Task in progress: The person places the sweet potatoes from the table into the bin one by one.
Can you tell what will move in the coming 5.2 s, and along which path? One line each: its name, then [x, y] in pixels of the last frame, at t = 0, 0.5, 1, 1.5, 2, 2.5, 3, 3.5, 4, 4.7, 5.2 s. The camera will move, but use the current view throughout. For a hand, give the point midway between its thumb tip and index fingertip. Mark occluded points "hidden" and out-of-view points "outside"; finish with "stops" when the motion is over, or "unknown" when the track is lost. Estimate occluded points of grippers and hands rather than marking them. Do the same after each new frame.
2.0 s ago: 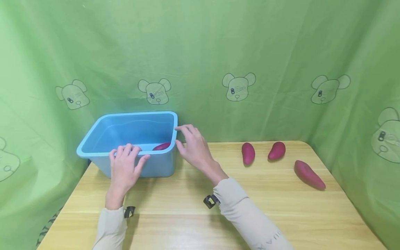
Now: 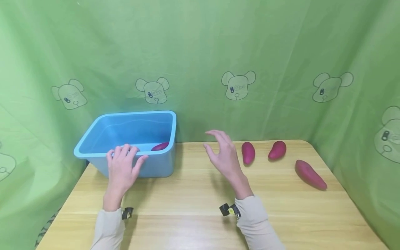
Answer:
right hand: [215, 138] [223, 138] [227, 138] [233, 138] [240, 139] [244, 140] [250, 141] [253, 144] [254, 146] [254, 148] [256, 150]

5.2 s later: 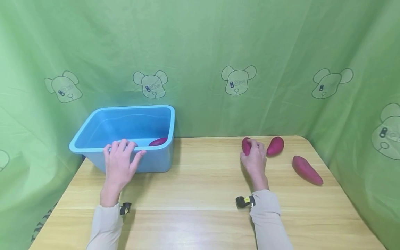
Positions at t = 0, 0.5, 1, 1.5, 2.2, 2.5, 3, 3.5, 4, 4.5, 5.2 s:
purple-red sweet potato: [248, 148] [246, 148] [246, 148] [246, 148] [246, 148] [247, 148] [247, 146] [248, 144] [249, 141] [250, 138] [252, 134]
right hand: [255, 146] [257, 148] [256, 147] [256, 146] [255, 146] [256, 146] [257, 144] [258, 141] [259, 138] [260, 136] [261, 133]

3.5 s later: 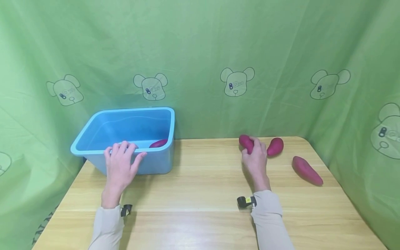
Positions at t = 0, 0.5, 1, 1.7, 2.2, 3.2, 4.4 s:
purple-red sweet potato: [248, 144] [249, 141] [250, 138] [251, 135] [251, 132] [251, 128] [241, 127]
right hand: [257, 142] [258, 139] [259, 137] [260, 134] [261, 132] [261, 128] [251, 127]

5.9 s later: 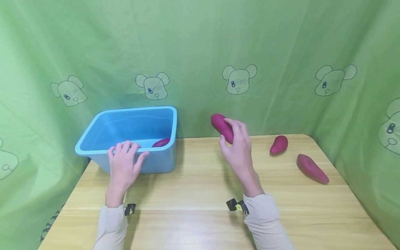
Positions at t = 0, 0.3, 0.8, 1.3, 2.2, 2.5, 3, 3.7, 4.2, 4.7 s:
purple-red sweet potato: [223, 128] [220, 129] [213, 131] [205, 131] [191, 132] [186, 132] [181, 132] [175, 132] [169, 133] [165, 134]
right hand: [233, 128] [230, 129] [222, 131] [215, 132] [201, 132] [197, 132] [191, 132] [184, 132] [179, 132] [175, 134]

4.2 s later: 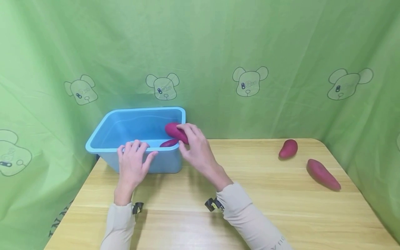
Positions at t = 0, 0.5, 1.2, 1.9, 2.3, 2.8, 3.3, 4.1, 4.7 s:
purple-red sweet potato: [178, 133] [174, 134] [169, 144] stops
right hand: [189, 133] [185, 135] [183, 136] [191, 139] [198, 140] [207, 143] [215, 143] [230, 139] [236, 138]

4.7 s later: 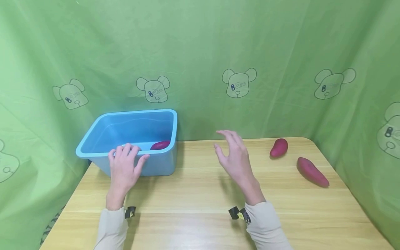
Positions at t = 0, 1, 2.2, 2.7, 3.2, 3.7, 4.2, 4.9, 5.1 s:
right hand: [226, 138] [236, 136] [250, 134] [259, 134] [266, 135] [273, 135] [280, 136] [293, 139] [298, 140]

